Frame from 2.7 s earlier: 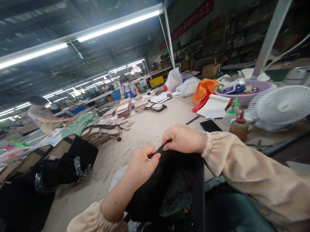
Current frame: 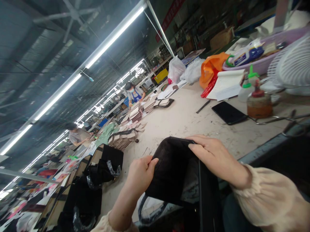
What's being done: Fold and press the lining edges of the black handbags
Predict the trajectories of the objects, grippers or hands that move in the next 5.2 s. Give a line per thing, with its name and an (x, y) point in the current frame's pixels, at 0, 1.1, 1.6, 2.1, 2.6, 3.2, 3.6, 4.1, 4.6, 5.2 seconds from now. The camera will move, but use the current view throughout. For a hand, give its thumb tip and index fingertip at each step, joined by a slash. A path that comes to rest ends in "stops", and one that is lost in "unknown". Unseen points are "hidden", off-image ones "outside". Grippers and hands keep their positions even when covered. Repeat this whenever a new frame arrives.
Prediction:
left hand: (157, 159)/(153, 170) (160, 150)/(157, 160) (164, 141)/(164, 148) (152, 161)/(150, 172) (159, 156)/(161, 156) (168, 145)/(161, 151) (168, 146)/(162, 152) (168, 141)/(168, 146) (170, 147)/(169, 147) (171, 160)/(176, 156)
right hand: (191, 144)/(179, 140) (192, 145)/(178, 140) (192, 144)/(179, 140) (192, 143)/(179, 140) (193, 141)/(181, 138) (192, 141)/(181, 138) (192, 141)/(181, 138) (191, 140)/(182, 138) (192, 140)/(184, 139) (183, 145)/(175, 134)

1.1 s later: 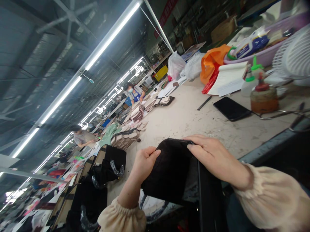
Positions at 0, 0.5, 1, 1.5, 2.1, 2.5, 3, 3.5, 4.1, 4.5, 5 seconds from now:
black handbag: (181, 180) (180, 179) (180, 180) (178, 178) (178, 176) (177, 175) (179, 174) (179, 175) (181, 182) (182, 182) (179, 176)
left hand: (160, 151)/(157, 161) (163, 142)/(164, 148) (152, 162)/(150, 173) (158, 157)/(161, 157) (167, 145)/(161, 152) (168, 146)/(162, 152) (167, 142)/(168, 146) (169, 147)/(169, 148) (171, 161)/(176, 156) (169, 152)/(175, 156) (170, 145)/(168, 156)
right hand: (191, 145)/(177, 141) (191, 144)/(178, 140) (191, 143)/(178, 140) (192, 141)/(180, 138) (191, 140)/(181, 137) (191, 141)/(180, 138) (190, 140)/(181, 138) (191, 140)/(183, 139) (182, 145)/(174, 134) (169, 144)/(170, 145) (169, 142)/(174, 143)

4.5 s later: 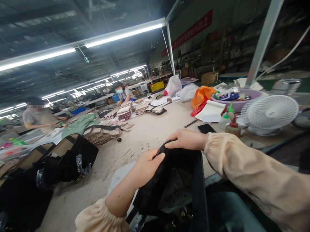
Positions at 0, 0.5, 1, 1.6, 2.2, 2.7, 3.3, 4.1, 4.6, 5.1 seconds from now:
black handbag: (170, 187) (168, 181) (167, 180) (168, 181) stops
left hand: (165, 155)/(167, 161) (164, 150)/(159, 159) (162, 151)/(159, 156) (163, 151)/(160, 156) (163, 150)/(160, 156) (167, 152)/(162, 156) (162, 149)/(159, 156) (163, 150)/(160, 155) (162, 150)/(160, 155) (164, 146)/(163, 152)

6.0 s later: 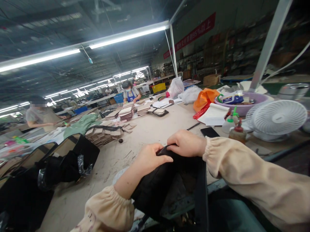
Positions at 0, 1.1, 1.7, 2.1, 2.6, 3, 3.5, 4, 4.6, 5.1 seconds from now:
black handbag: (170, 189) (173, 194) (175, 194) (175, 192) (174, 193) (175, 190) (173, 187) (169, 182) (173, 178) (172, 180)
left hand: (170, 159)/(165, 156) (158, 163)/(150, 173) (159, 163)/(152, 173) (158, 163)/(152, 173) (158, 162)/(152, 173) (158, 163)/(152, 173) (158, 163)/(152, 173) (155, 148)/(162, 160) (175, 145)/(176, 148) (159, 161)/(164, 159)
right hand: (169, 147)/(173, 150) (166, 151)/(167, 153) (161, 154)/(163, 157) (168, 149)/(162, 151) (162, 152)/(161, 155) (171, 147)/(168, 149) (170, 146)/(165, 147) (180, 152)/(174, 157) (183, 150)/(177, 156) (182, 150)/(177, 156)

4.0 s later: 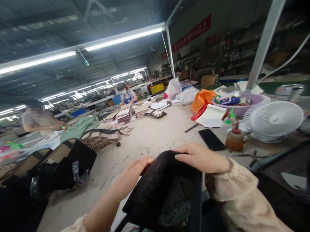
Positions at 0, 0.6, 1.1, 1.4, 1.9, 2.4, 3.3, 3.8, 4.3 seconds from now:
black handbag: (166, 192) (170, 187) (169, 189) (168, 188) (169, 190) (173, 194) (172, 194) (172, 194) (170, 195)
left hand: (151, 155)/(158, 167) (172, 151)/(173, 154) (155, 168)/(161, 165) (159, 160)/(158, 170) (143, 165)/(152, 180) (139, 188)/(134, 206) (135, 200)/(137, 193) (133, 194)/(137, 196) (124, 201)/(135, 190)
right hand: (176, 159)/(171, 164) (180, 157)/(174, 163) (179, 156)/(174, 163) (178, 157)/(172, 161) (176, 156)/(176, 164) (177, 156)/(169, 156) (177, 154)/(171, 154) (178, 154)/(170, 153) unknown

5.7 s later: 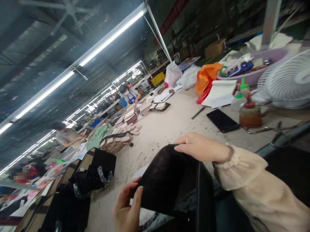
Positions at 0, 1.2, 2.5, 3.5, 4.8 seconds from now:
left hand: (140, 188)/(138, 182) (165, 151)/(167, 151) (167, 156)/(164, 156) (164, 149)/(164, 157) (160, 149)/(165, 152)

